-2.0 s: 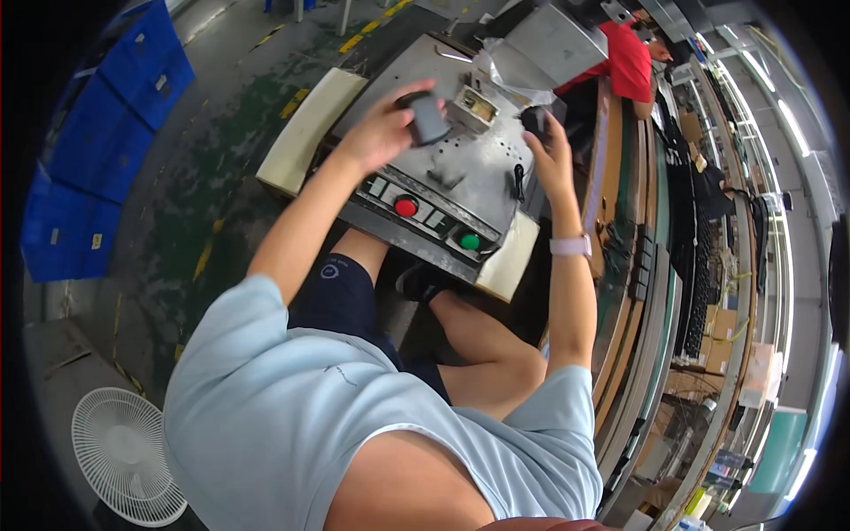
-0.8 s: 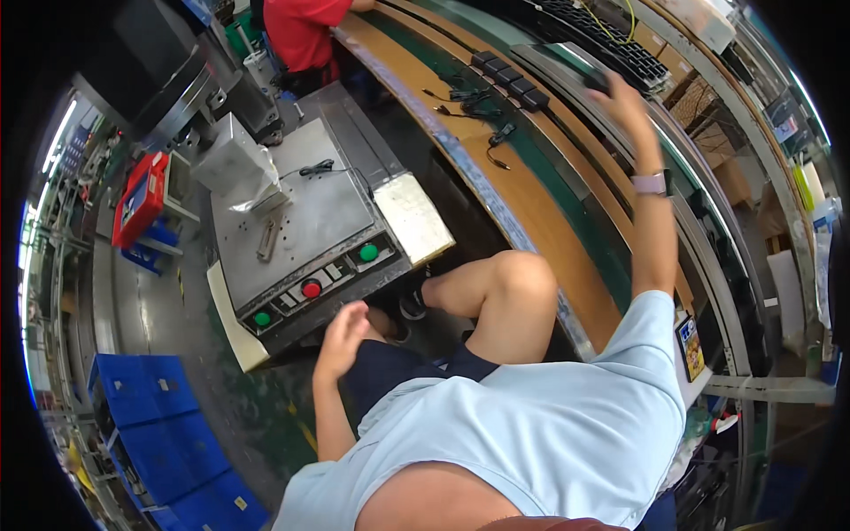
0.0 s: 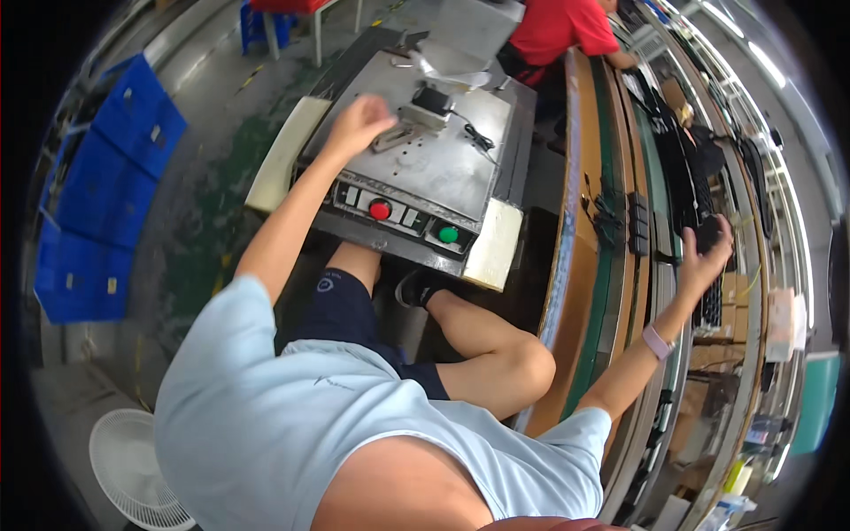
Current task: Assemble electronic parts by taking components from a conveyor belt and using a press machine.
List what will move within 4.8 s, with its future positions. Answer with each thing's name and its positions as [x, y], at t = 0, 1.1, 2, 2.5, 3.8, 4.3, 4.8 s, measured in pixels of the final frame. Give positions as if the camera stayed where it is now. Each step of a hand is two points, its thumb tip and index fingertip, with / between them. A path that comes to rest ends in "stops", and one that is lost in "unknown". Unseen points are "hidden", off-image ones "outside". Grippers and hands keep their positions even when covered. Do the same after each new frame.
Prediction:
black power adapter with cord: [430, 101] [310, 196] hidden hidden hidden hidden hidden
black power adapter with cord: [708, 235] [434, 101] [434, 101] [434, 101] [436, 103] [407, 121] [321, 195]
black power adapter with cord: [639, 246] [639, 246] [639, 246] [627, 201] [710, 300] [493, 113] [442, 103]
left hand: [391, 124]/[383, 108] [323, 206]/[317, 181] [386, 303]/[391, 303] [375, 310]/[375, 306] [431, 111]/[435, 81] [395, 125]/[407, 84] [332, 210]/[326, 185]
right hand: [691, 230]/[720, 216] [452, 240]/[444, 176] [673, 315]/[671, 317] [616, 204]/[629, 197] [692, 299]/[725, 281] [483, 126]/[492, 103] [454, 219]/[444, 156]

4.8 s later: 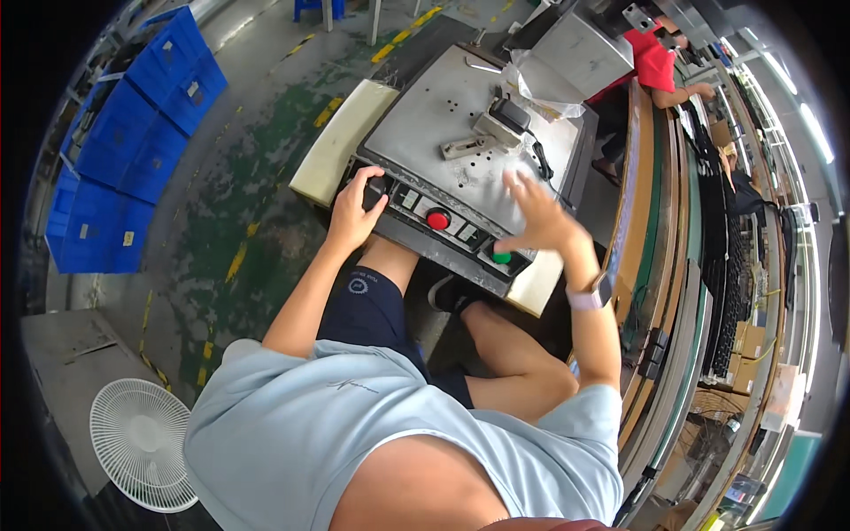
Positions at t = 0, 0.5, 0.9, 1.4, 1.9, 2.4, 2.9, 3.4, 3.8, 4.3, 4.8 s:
black power adapter with cord: [375, 191] [582, 239] [658, 434] hidden hidden hidden hidden hidden hidden hidden hidden
black power adapter with cord: [511, 115] [511, 115] [511, 115] [511, 115] [509, 102] [365, 196] [486, 204] [694, 399] hidden hidden hidden
black power adapter with cord: [648, 369] [648, 369] [648, 369] [673, 387] [674, 239] [503, 110] [526, 128] [526, 128] [526, 128] [501, 110] [392, 170]
black power adapter with cord: [653, 353] [653, 353] [653, 353] [653, 353] [653, 353] [653, 353] [653, 353] [653, 353] [659, 334] [737, 302] [513, 113]
left hand: [382, 206]/[380, 178] [497, 220]/[515, 189] [449, 285]/[456, 279] [468, 228]/[478, 221] [491, 104]/[497, 71] [386, 210]/[380, 182] [487, 216]/[496, 184] [448, 279]/[460, 272] [475, 294]/[488, 285] [490, 114]/[504, 83] [379, 173]/[398, 139]
right hand: [507, 237]/[508, 171] [557, 248]/[550, 249] [662, 422]/[662, 427] [657, 378]/[678, 381] [659, 241]/[676, 215] [499, 137]/[510, 96] [460, 249]/[469, 206] [685, 399]/[689, 407] [643, 326]/[654, 342] [719, 306]/[745, 292] [515, 132]/[519, 102]

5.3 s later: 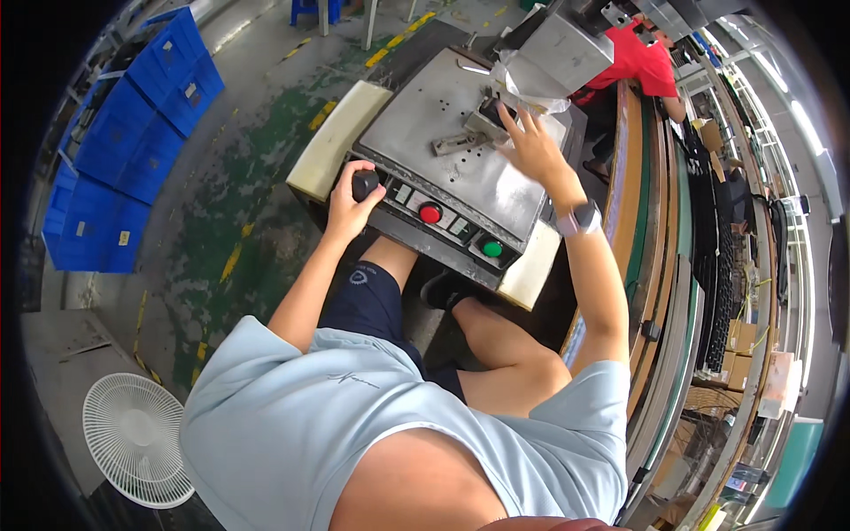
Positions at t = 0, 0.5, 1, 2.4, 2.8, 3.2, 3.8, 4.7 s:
black power adapter with cord: [364, 185] [494, 213] [668, 411] hidden hidden hidden hidden hidden
black power adapter with cord: [494, 112] [514, 129] hidden [369, 194] [359, 182] [581, 222] hidden hidden
black power adapter with cord: [649, 329] [649, 329] [649, 329] [496, 110] [500, 114] hidden hidden [474, 219]
left hand: [378, 191]/[372, 167] [496, 209]/[504, 179] [428, 274]/[437, 272] [376, 182]/[381, 162] [373, 198]/[369, 177] [483, 219]/[503, 205] [434, 273]/[444, 266] [462, 248]/[483, 179]
right hand: [501, 148]/[501, 105] [460, 243]/[467, 211] [672, 397]/[677, 402] [490, 125]/[492, 97] [495, 256]/[498, 194] [567, 243]/[580, 226] [657, 412]/[662, 424] [495, 249]/[493, 237]

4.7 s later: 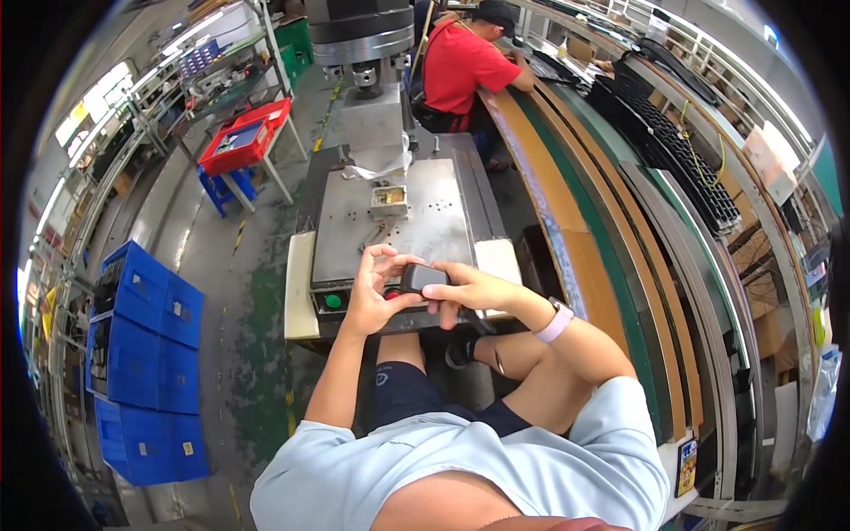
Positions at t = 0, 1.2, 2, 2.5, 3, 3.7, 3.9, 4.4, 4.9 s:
left hand: [418, 304]/[395, 249] [505, 298]/[522, 289] [512, 348]/[525, 343] [519, 354]/[531, 350] [525, 359]/[537, 355] [529, 365]/[541, 362] [526, 366]/[537, 362] [481, 380]/[485, 375] [444, 427]/[443, 425]
right hand: [435, 287]/[434, 281] [301, 402]/[280, 375] [335, 488]/[307, 485] [344, 487]/[316, 488] [352, 490]/[324, 490] [362, 491]/[332, 484] [390, 485]/[367, 473] outside/[666, 520] [433, 378]/[416, 369]

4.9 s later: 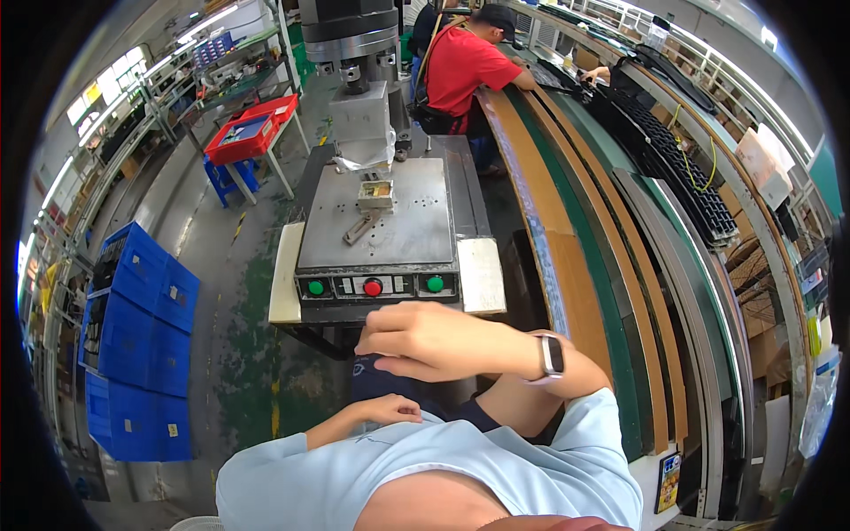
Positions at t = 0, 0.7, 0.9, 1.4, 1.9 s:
left hand: [416, 423]/[415, 422] [411, 432]/[420, 429] [417, 430]/[422, 426] [424, 419]/[432, 418] [431, 438]/[444, 438]
right hand: [388, 362]/[372, 351] [423, 353]/[415, 341] [424, 352]/[416, 338] [426, 347]/[422, 334] [428, 347]/[424, 331]

